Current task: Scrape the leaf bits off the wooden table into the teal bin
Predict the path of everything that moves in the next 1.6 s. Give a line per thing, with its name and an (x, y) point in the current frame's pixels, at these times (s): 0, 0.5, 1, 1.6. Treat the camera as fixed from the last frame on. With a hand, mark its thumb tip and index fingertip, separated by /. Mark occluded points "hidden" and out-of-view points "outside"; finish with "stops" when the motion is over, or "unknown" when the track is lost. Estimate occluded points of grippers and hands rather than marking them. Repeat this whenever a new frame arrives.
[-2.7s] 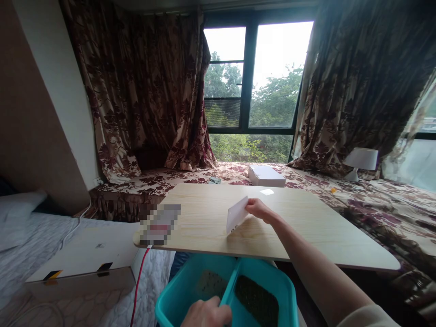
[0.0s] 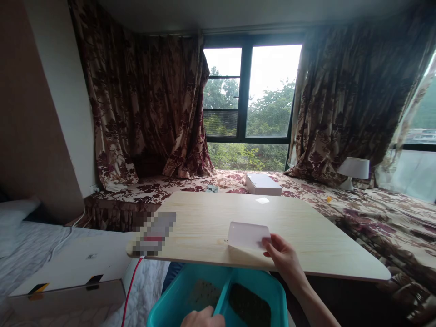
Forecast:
teal two-compartment bin: hidden (220, 307) (216, 308) (202, 306)
small leaf bits: (227, 240) (226, 243) (227, 254) (225, 257)

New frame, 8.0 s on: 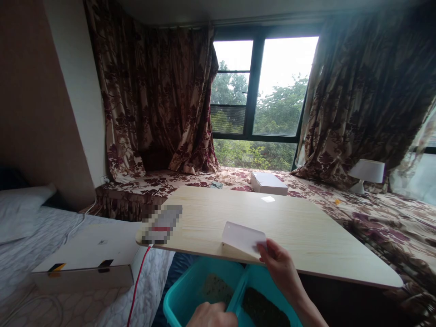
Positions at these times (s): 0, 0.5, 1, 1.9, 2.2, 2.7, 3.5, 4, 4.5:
white translucent plastic scraper: (244, 239) (243, 239) (259, 249) (255, 229) (255, 227) (256, 228) (256, 230) (256, 234) (257, 244)
teal two-compartment bin: hidden (222, 298) (205, 299) (242, 308) (241, 309) (241, 309) (238, 310) (214, 303) (208, 304)
small leaf bits: (223, 244) (227, 240) (231, 235) stops
right hand: (257, 244)/(255, 247) (256, 240)/(256, 248) (273, 244)/(271, 249) (267, 231)/(266, 236) (266, 229)/(267, 235) (267, 228)/(266, 234) (269, 230)/(270, 237) (267, 234)/(269, 240) (269, 238)/(270, 247)

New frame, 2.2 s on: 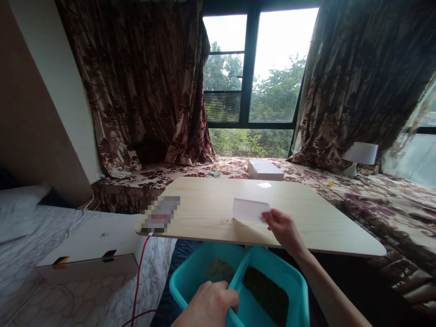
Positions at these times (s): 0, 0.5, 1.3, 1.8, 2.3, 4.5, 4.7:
white translucent plastic scraper: (251, 212) (252, 212) (253, 214) (252, 218) (253, 227) (260, 211) (259, 212)
teal two-compartment bin: (240, 284) (239, 285) (237, 286) (214, 282) (209, 282) hidden (249, 278)
left hand: outside/(235, 320) outside/(233, 324) outside/(229, 323) (211, 309)/(205, 302) (207, 307)/(201, 301) unknown
right hand: (263, 212)/(263, 219) (263, 212)/(263, 217) (265, 214)/(266, 220) (263, 217)/(266, 223) (265, 221)/(266, 229) (271, 213)/(269, 218) (270, 214)/(270, 222)

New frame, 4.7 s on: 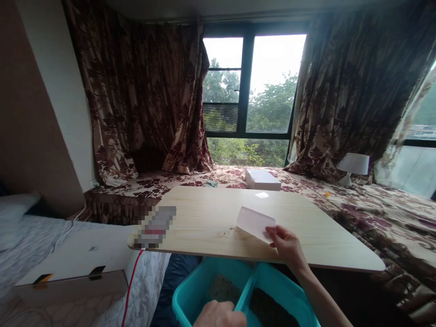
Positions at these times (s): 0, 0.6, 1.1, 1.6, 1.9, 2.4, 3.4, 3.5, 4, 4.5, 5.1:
white translucent plastic scraper: (255, 224) (256, 236) (247, 251) (256, 234) (250, 237) (258, 232) (246, 229) (246, 232) (239, 225) (227, 233) (231, 239)
teal two-compartment bin: (246, 297) (246, 299) (247, 300) (246, 300) (246, 300) (232, 300) (224, 299) stops
right hand: (267, 227)/(266, 234) (269, 238)/(268, 244) (261, 252)/(261, 258) (266, 235)/(267, 243) (261, 239)/(262, 247) (269, 236)/(268, 240) (258, 230)/(258, 237) (257, 232)/(258, 239) (251, 223)/(250, 227) (243, 227)/(238, 229) (246, 228)/(243, 233)

